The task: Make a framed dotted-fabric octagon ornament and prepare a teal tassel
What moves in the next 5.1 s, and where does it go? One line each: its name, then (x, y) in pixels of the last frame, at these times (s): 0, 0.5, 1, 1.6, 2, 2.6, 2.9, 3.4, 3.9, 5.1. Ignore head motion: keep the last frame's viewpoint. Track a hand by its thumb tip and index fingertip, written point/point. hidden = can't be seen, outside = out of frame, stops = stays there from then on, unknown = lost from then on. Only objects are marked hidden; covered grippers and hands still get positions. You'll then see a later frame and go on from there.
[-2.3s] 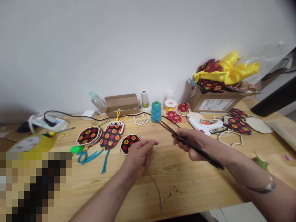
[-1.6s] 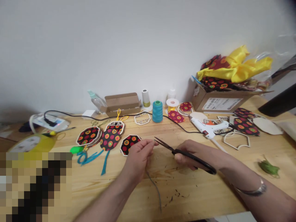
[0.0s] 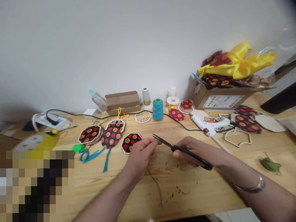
black scissors: (182, 150) (181, 150) (182, 149) (204, 143) (211, 140) stops
left hand: (160, 140)/(161, 144) (159, 140)/(161, 143) (158, 139)/(159, 142) (152, 134)/(153, 136) (153, 135)/(154, 137) (153, 135)/(155, 137) (159, 140)/(159, 143) (160, 139)/(159, 145) (160, 140)/(160, 144) (154, 136)/(155, 138)
right hand: (173, 158)/(188, 162) (172, 156)/(189, 159) (173, 154)/(188, 156) (206, 145)/(213, 146) unknown

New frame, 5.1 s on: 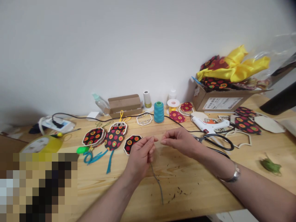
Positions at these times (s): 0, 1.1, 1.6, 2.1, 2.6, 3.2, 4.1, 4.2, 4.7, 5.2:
teal thread bundle: (155, 176) (156, 176) (156, 177) (156, 177) (157, 177) (157, 177) (157, 171) (157, 169) (168, 138) (160, 151)
left hand: (155, 137)/(156, 140) (162, 142)/(163, 146) (163, 142)/(162, 146) (164, 143)/(166, 148) (163, 142)/(167, 147) (163, 142)/(164, 147) (164, 144)/(167, 149) (164, 145)/(166, 149) (158, 143)/(158, 139) (161, 142)/(163, 153)
right hand: (161, 142)/(163, 146) (162, 139)/(162, 143) (160, 143)/(158, 139) (161, 142)/(163, 145) (162, 138)/(165, 143) (162, 138)/(161, 140) (167, 130)/(167, 134) (170, 127)/(169, 133) (177, 118)/(179, 122) (164, 148)/(165, 153)

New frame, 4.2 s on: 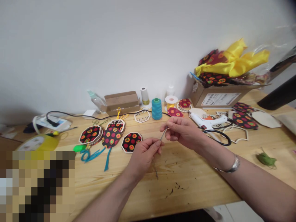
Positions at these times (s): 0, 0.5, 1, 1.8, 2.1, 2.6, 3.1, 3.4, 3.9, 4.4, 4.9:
teal thread bundle: (154, 165) (165, 135) (157, 147) (158, 159) (157, 162) (159, 165) (162, 171) stops
left hand: (161, 141)/(164, 146) (155, 140)/(155, 136) (159, 139)/(161, 150) (159, 139)/(161, 141) (159, 139)/(161, 141) (159, 139)/(160, 142) (158, 138)/(161, 141) (161, 141)/(161, 149) (161, 142)/(159, 153) (158, 139)/(162, 144) (160, 140)/(162, 143)
right hand: (167, 123)/(166, 129) (174, 114)/(176, 118) (161, 144)/(162, 149) (164, 192)/(166, 202) (166, 212)/(168, 220) outside (160, 135)/(162, 141) (156, 139)/(155, 140) (157, 139)/(160, 143) (157, 136)/(161, 141) (157, 136)/(161, 142)

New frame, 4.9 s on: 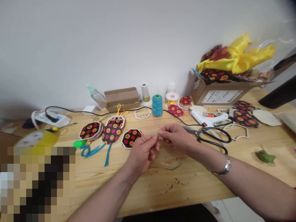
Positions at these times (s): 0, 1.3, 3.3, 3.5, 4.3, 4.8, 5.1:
black scissors: (207, 136) (207, 136) hidden (184, 135) (181, 142) stops
left hand: (160, 136)/(162, 140) (147, 129)/(162, 140) (159, 135)/(159, 137) (157, 133)/(158, 136) (157, 133)/(158, 135) (158, 134)/(158, 135) (152, 130)/(152, 132)

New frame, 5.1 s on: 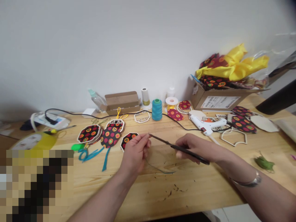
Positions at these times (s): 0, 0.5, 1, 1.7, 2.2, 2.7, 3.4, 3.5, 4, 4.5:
black scissors: (179, 148) (208, 153) (210, 154) stops
teal thread bundle: (157, 169) (155, 168) (152, 168) (150, 167) (149, 167) (150, 169) (154, 166) stops
left hand: (152, 135)/(152, 136) (149, 133)/(149, 134) (145, 132)/(146, 133) (142, 131)/(145, 133) (141, 130)/(144, 132) (148, 133)/(150, 136) (154, 136)/(155, 140) stops
right hand: (173, 157)/(184, 159) (212, 158)/(215, 159) (163, 144)/(162, 144) (150, 126)/(149, 128) (173, 30)/(175, 25) unknown

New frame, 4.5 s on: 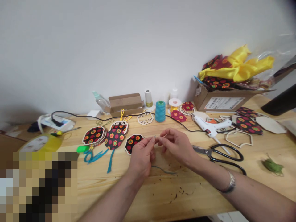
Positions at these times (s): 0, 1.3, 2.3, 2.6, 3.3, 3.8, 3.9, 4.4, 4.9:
teal thread bundle: (161, 169) (161, 168) (159, 166) (160, 167) (166, 134) (166, 140) (163, 142) (160, 139) (158, 156)
left hand: (158, 137)/(160, 140) (162, 139)/(165, 143) (159, 137)/(161, 140) (162, 140)/(165, 143) (161, 141)/(163, 141) (163, 140)/(170, 147) (161, 138)/(168, 146) (162, 142)/(161, 146) (162, 141)/(163, 142)
right hand: (159, 137)/(161, 137) (164, 131)/(168, 138) (162, 130)/(162, 137) (160, 138)/(162, 141) (173, 121)/(177, 127) (168, 129)/(170, 133) (165, 136)/(165, 140) (161, 159)/(158, 164) (160, 190)/(158, 194)

